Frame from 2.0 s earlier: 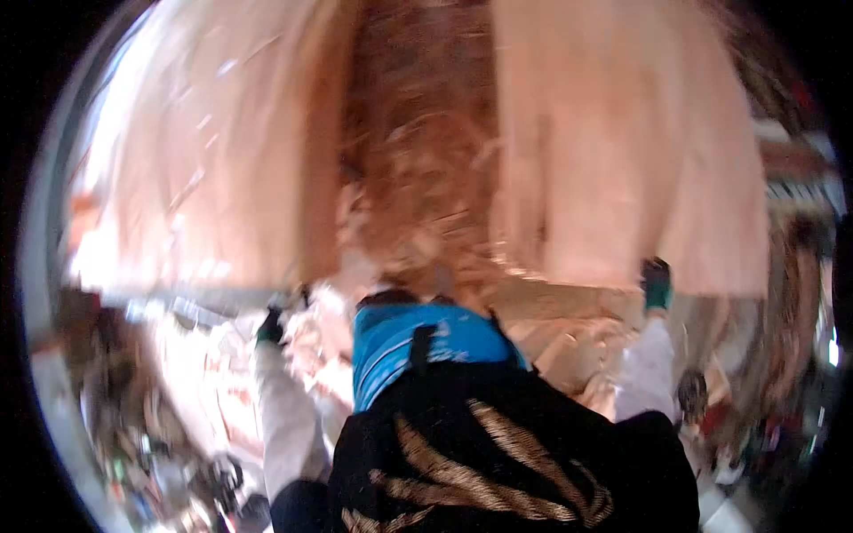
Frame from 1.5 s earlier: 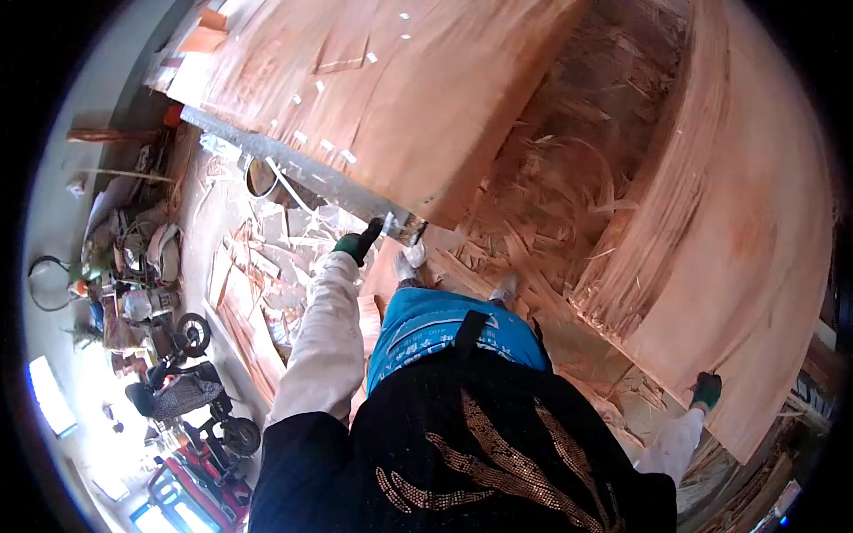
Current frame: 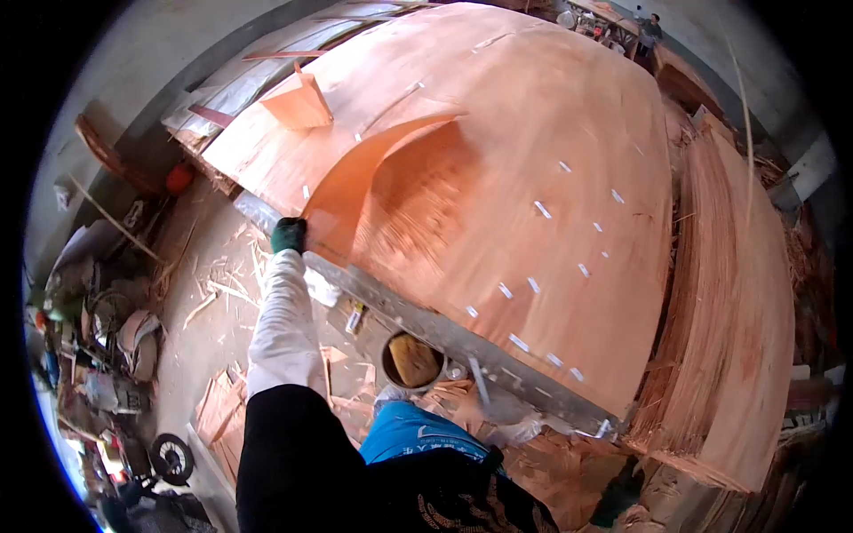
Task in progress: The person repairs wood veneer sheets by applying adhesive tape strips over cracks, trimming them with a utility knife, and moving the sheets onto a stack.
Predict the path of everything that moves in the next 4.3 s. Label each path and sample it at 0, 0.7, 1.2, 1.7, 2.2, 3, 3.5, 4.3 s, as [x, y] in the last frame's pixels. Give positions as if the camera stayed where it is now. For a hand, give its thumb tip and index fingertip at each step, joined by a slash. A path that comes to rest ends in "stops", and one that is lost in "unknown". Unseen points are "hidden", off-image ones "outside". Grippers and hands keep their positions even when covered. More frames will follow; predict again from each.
taped wood veneer sheet: [526, 187] [526, 187] [477, 159] [498, 133] [519, 151] [671, 253] [783, 371] [796, 422]
long thin bamboo stick: [748, 140] [276, 210] [240, 243] [365, 179] [496, 361] [659, 386] [774, 448] hidden
long wide veneer offcut: [360, 167] [292, 130] [312, 129] [312, 129] [312, 129] [312, 129] [312, 129] hidden
utility knife: hidden hidden hidden hidden hidden [605, 464] [738, 494] hidden
left hand: [300, 222]/[300, 224] [245, 154]/[231, 146] [315, 189]/[310, 189] [331, 76]/[338, 52] [302, 177]/[297, 173] [488, 315]/[484, 310] [683, 414]/[696, 400] [762, 445]/[760, 438]
right hand: [625, 470]/[634, 461] [371, 388]/[382, 376] [368, 398]/[376, 386] [411, 395]/[424, 388] [459, 453]/[468, 450] [645, 409]/[631, 401] [768, 460]/[764, 450] unknown

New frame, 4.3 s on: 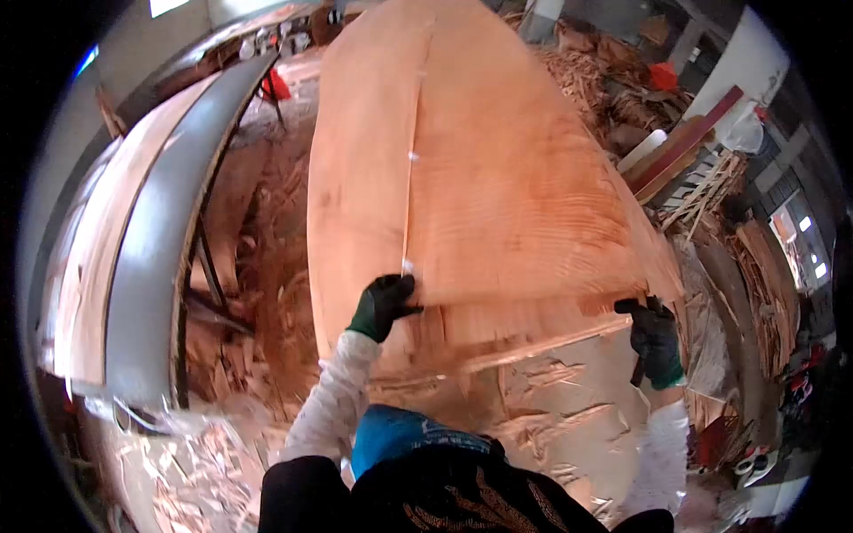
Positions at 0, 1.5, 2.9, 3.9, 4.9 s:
taped wood veneer sheet: [460, 180] [478, 198] [468, 211] [460, 241] [503, 229]
left hand: [408, 292]/[408, 280] [350, 318]/[342, 318] [353, 371]/[342, 370] [348, 365]/[336, 371] [338, 374]/[331, 375]
right hand: [637, 310]/[626, 309] [628, 315]/[626, 299] [635, 311]/[636, 294] [637, 306]/[637, 296] [625, 311]/[626, 305]

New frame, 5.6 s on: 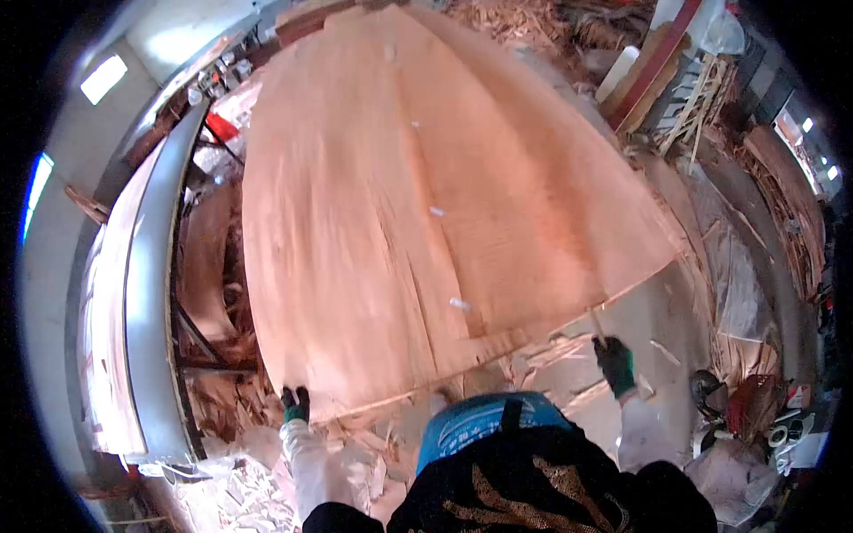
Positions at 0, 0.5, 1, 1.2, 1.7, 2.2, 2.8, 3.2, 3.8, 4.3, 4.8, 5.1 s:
taped wood veneer sheet: [393, 220] [419, 192] [463, 172] [487, 181] [422, 201] stops
long thin bamboo stick: [596, 324] [618, 308] [638, 293] [646, 287] [628, 182] [564, 200] [495, 211] [465, 199] [307, 229] [289, 223] [239, 143] hidden
narrow veneer sliver: hidden hidden hidden hidden [407, 268] [406, 269] [345, 356] [330, 485] hidden hidden hidden hidden
utility knife: hidden hidden hidden hidden hidden [564, 371] [505, 363] [506, 369] hidden hidden hidden hidden
left hand: [302, 387]/[284, 386] [441, 344]/[419, 310] [439, 345]/[417, 311] [439, 344]/[415, 309] [436, 334]/[412, 307] [425, 335]/[410, 333] [356, 459]/[357, 457] outside [199, 433]/[194, 431] [172, 402]/[165, 407] [178, 410]/[166, 412] [169, 399]/[161, 407]
right hand: [595, 342]/[597, 347] [592, 309]/[592, 318] [613, 303]/[615, 307] [628, 303]/[627, 310] [667, 323]/[668, 325] [557, 318]/[543, 314] [487, 326]/[480, 323] [484, 322]/[481, 317] [344, 354]/[355, 341] [328, 349]/[338, 335] [238, 258]/[247, 249] [181, 236]/[188, 237]

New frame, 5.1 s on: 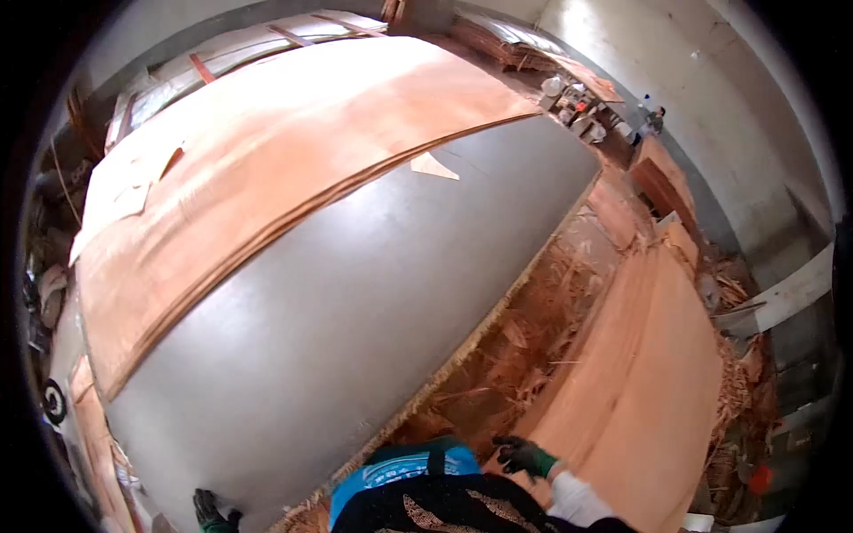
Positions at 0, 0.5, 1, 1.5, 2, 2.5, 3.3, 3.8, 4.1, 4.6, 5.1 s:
large plain wood veneer sheet: [273, 147] [273, 147] [273, 147] [273, 147] [317, 145] [304, 142] [348, 122] [353, 123] [353, 123] [327, 155] [320, 201]
utility knife: hidden hidden [424, 137] [420, 134] [404, 134] [374, 128] [449, 136] [448, 157] [451, 155] [507, 204] [533, 233]
left hand: [235, 512]/[205, 490] [299, 459]/[276, 457] [422, 484]/[403, 497] [405, 383]/[388, 393] [423, 370]/[408, 383] [365, 228]/[361, 236] [241, 186]/[244, 187] [253, 221]/[259, 223] [270, 210]/[274, 215] [327, 289]/[321, 291] [316, 377]/[311, 379]
right hand: [502, 454]/[496, 445] [447, 209]/[442, 195] [404, 149]/[394, 144] [400, 150]/[389, 142] [388, 156]/[375, 149] [383, 134]/[378, 132] [442, 113]/[440, 109] [440, 133]/[437, 127] [443, 128]/[440, 127] [496, 176]/[491, 172] [518, 203]/[512, 202]

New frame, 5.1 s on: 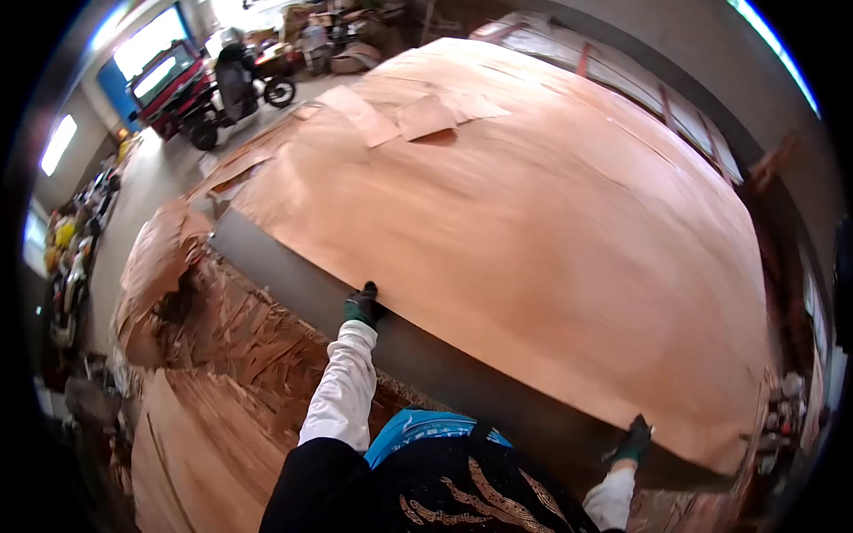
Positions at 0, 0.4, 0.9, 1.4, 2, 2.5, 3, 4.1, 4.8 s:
large plain wood veneer sheet: [533, 227] [513, 259] [610, 337] [675, 386] [577, 309] [497, 258] stops
left hand: [369, 285]/[370, 284] [361, 354]/[363, 347] [398, 369]/[402, 374] [458, 368]/[447, 337] [480, 391]/[471, 361] [470, 411]/[465, 376] [216, 247]/[211, 240] [206, 241]/[199, 231] [187, 230]/[189, 233]
right hand: [638, 422]/[637, 415] [634, 479]/[633, 465] [594, 489]/[593, 488] [614, 492]/[620, 485] [616, 464]/[625, 452] [620, 457]/[624, 451] [366, 325]/[371, 323] [362, 306]/[367, 304] [355, 303]/[358, 302]

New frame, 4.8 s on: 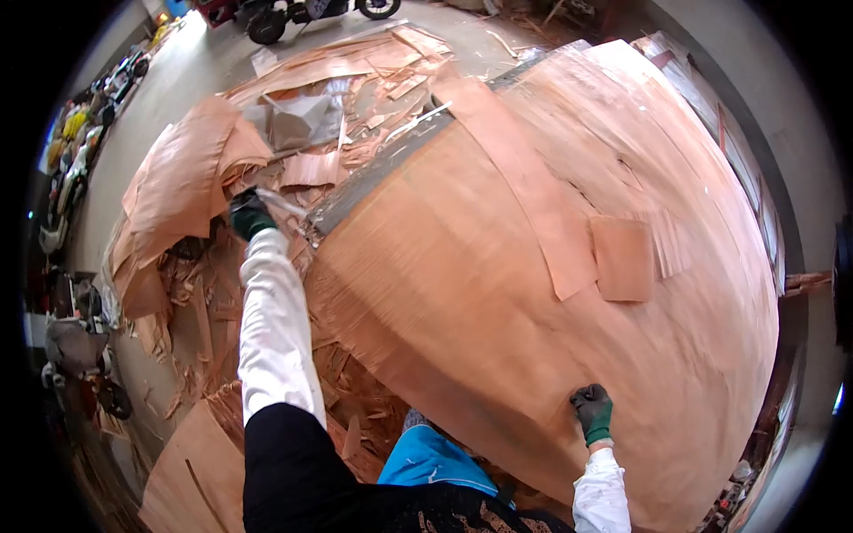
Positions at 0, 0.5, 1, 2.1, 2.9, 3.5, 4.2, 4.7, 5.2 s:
white adhesive tape strip: [280, 204] [505, 399] outside outside outside outside outside outside outside
left hand: [266, 181]/[266, 184] [566, 398]/[576, 372] outside outside outside outside outside outside outside
right hand: [574, 397]/[579, 397] [596, 430]/[602, 421] outside outside outside outside/[688, 532] outside/[687, 531] [696, 528]/[695, 526] outside

